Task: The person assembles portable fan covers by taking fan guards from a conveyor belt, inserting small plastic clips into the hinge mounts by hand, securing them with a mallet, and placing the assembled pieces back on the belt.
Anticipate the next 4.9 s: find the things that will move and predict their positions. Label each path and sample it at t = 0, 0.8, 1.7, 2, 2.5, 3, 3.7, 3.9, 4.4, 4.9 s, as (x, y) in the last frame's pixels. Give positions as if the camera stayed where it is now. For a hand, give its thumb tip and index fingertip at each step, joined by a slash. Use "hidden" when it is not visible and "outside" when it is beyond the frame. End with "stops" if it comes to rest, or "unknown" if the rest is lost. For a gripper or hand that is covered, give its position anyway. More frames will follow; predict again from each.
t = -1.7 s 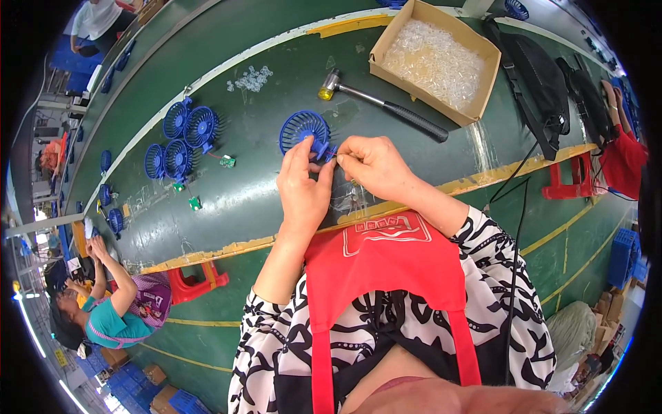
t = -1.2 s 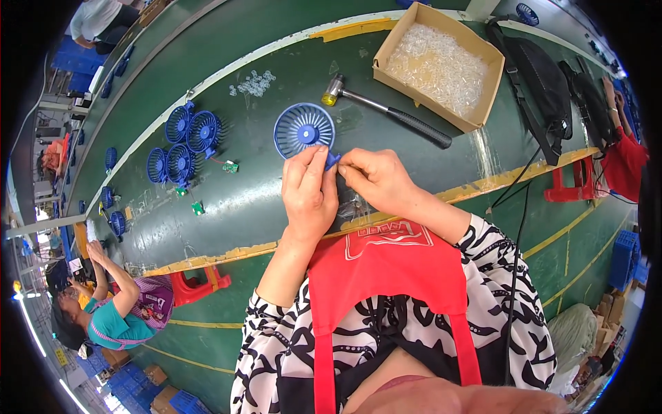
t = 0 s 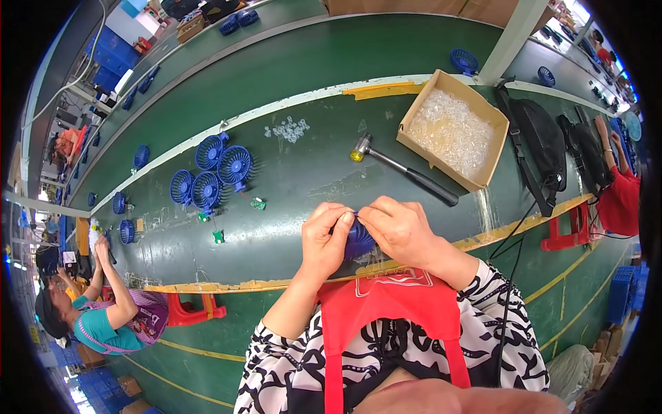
mallet with yellow tip and black grip: (401, 168) (401, 168) (400, 170) (383, 195) (386, 205) (397, 173) stops
blue plastic fan guard: (355, 236) (356, 251) (342, 211) (339, 215) (342, 214) (342, 215) (334, 206) (333, 203) (334, 206) (348, 204)
small clear plastic clip: hidden hidden hidden hidden hidden hidden hidden hidden (294, 145) (323, 175)
left hand: (351, 216)/(352, 212) (350, 216)/(357, 221) (357, 208)/(325, 180) (361, 226)/(319, 188) (363, 226)/(320, 189) (361, 228)/(317, 189) (303, 173)/(298, 170) (299, 148)/(290, 149) (296, 147)/(293, 147) (319, 178)/(318, 170)
right hand: (367, 222)/(365, 215) (374, 227)/(372, 222) (401, 175)/(404, 169) (388, 205)/(386, 190) (397, 217)/(387, 192) (365, 191)/(363, 184) (341, 180)/(340, 183) (341, 179)/(341, 180) (341, 185)/(341, 185) (349, 177)/(345, 180)

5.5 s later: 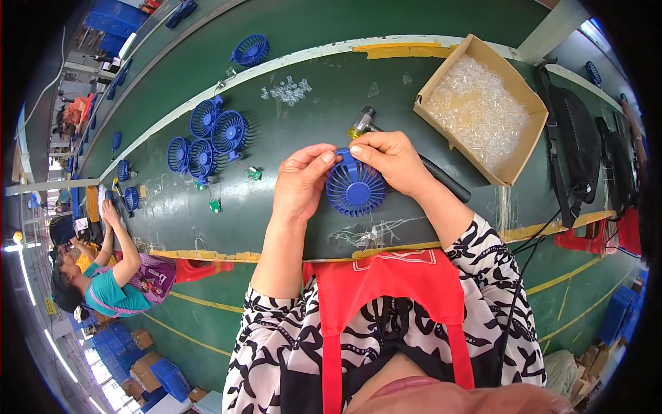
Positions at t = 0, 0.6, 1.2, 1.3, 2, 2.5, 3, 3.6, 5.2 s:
blue plastic fan guard: (355, 187) (350, 182) (305, 82) (313, 41) (406, 26) stops
blue plastic fan guard: (229, 131) (229, 131) (229, 131) (229, 131) (232, 135) (316, 167) (313, 166) (311, 161) (328, 178)
left hand: (328, 156)/(330, 147) (334, 148)/(341, 145) (302, 54)/(299, 55) (332, 32)/(324, 25) (249, 147)/(244, 147) (315, 178)/(317, 163) (333, 193)/(323, 172) (330, 187)/(317, 174) (351, 182)/(315, 149)
right hand: (351, 150)/(346, 154) (353, 148)/(351, 151) (347, 161)/(348, 146) (348, 161)/(348, 149) (357, 150)/(353, 143) (370, 133)/(362, 127) (350, 195)/(352, 178) (343, 196)/(344, 191) (407, 156)/(412, 149)

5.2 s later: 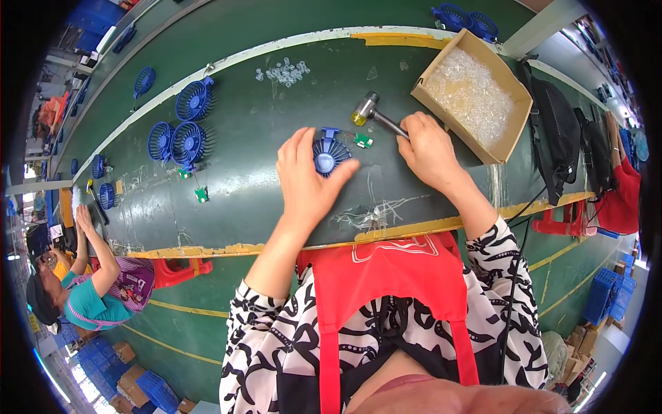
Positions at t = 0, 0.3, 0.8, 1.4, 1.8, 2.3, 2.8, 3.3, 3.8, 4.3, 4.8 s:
mallet with yellow tip and black grip: (405, 135) (382, 153) (378, 155) (402, 131) stops
blue plastic fan guard: (329, 158) (327, 160) (325, 163) (324, 171) (341, 171) (339, 170) (347, 180) (350, 203) (352, 191) (324, 170) outside
small clear plastic clip: hidden hidden hidden hidden hidden (287, 85) (322, 155) (332, 166) hidden hidden hidden
left hand: (348, 164)/(312, 130) (351, 174)/(302, 134) (351, 173)/(303, 135) (348, 182)/(299, 141) (310, 131)/(300, 120) (287, 91)/(283, 92) (314, 158)/(315, 148) (325, 170)/(327, 158) (336, 166)/(336, 154) (308, 143)/(314, 141) (348, 26)/(338, 6)
right hand: (403, 139)/(407, 132) (377, 157)/(374, 137) (380, 158)/(370, 137) (349, 145)/(345, 142) (358, 146)/(354, 144) (358, 147)/(356, 144) (356, 146)/(351, 147) (348, 164)/(341, 167) (346, 161)/(342, 163) (337, 142)/(335, 141) (345, 141)/(340, 135)

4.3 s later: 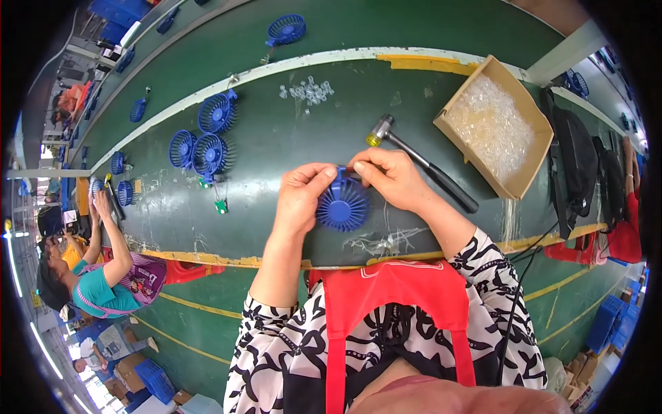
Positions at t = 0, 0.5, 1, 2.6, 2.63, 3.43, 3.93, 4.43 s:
blue plastic fan guard: (342, 204) (367, 32) (525, 79) stops
blue plastic fan guard: (216, 114) (216, 114) (209, 113) (331, 172) (330, 171) (329, 163) (348, 197) (360, 224)
left hand: (329, 167)/(335, 165) (374, 50)/(365, 27) (246, 107)/(219, 106) (346, 203)/(342, 184) (347, 202)/(342, 183) (346, 192)/(338, 171) (354, 186)/(355, 178) (350, 179)/(358, 185)
right hand: (358, 168)/(356, 166) (365, 167)/(361, 159) (370, 160)/(362, 155) (368, 201)/(368, 197) (366, 203)/(366, 199) (359, 193)/(354, 192) (373, 195)/(373, 188) (378, 193)/(379, 190)

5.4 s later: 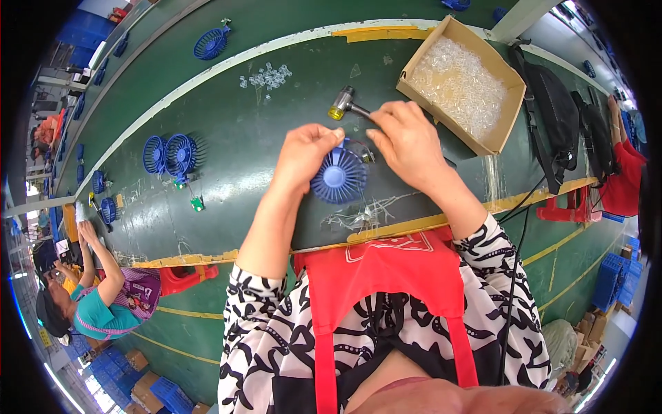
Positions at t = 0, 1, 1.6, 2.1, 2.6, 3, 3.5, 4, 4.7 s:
mallet with yellow tip and black grip: (391, 124) (380, 153) (397, 131) stops
blue plastic fan guard: (338, 176) (316, 163) (323, 174) (335, 174) (339, 174) (347, 181) (355, 209) (362, 200) (354, 183)
small clear plastic clip: hidden hidden hidden hidden (272, 96) (318, 146) (330, 162) hidden hidden
left hand: (343, 131)/(342, 144) (349, 170)/(294, 134) (350, 180)/(300, 139) (296, 128)/(286, 119) (272, 102)/(271, 99) (312, 151)/(311, 139) (324, 165)/(325, 153) (330, 166)/(330, 154) (319, 158)/(324, 152)
right hand: (378, 133)/(381, 126) (383, 158)/(375, 128) (348, 140)/(347, 133) (351, 143)/(347, 143) (351, 144)/(349, 147) (351, 144)/(346, 147) (349, 160)/(342, 163) (352, 163)/(348, 164) (328, 152)/(329, 156)

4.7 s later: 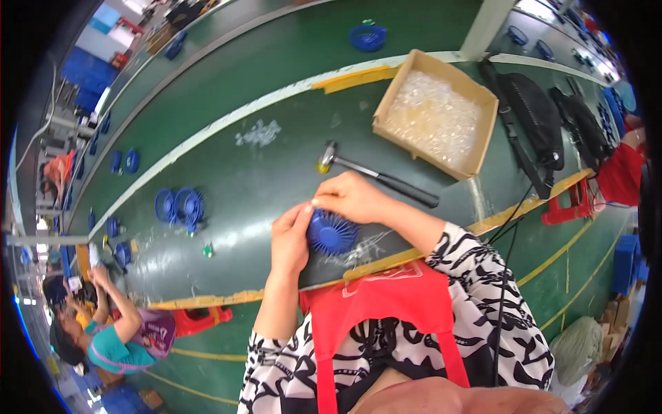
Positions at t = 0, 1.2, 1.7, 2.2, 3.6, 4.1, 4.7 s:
blue plastic fan guard: (332, 230) (292, 55) (292, 55) (292, 55) hidden hidden hidden
blue plastic fan guard: (188, 206) (184, 208) (260, 213) (284, 207) (298, 198) (303, 195) (321, 210)
left hand: (308, 208)/(312, 202) (198, 197)/(187, 192) (282, 207)/(278, 218) (307, 234)/(289, 212) (318, 219)/(302, 198) (321, 220)/(305, 197) (323, 216)/(319, 204)
right hand: (313, 202)/(316, 205) (328, 186)/(318, 183) (336, 175)/(328, 171) (339, 204)/(335, 193) (332, 219)/(330, 216) (335, 223)/(334, 222) (337, 219)/(336, 215)

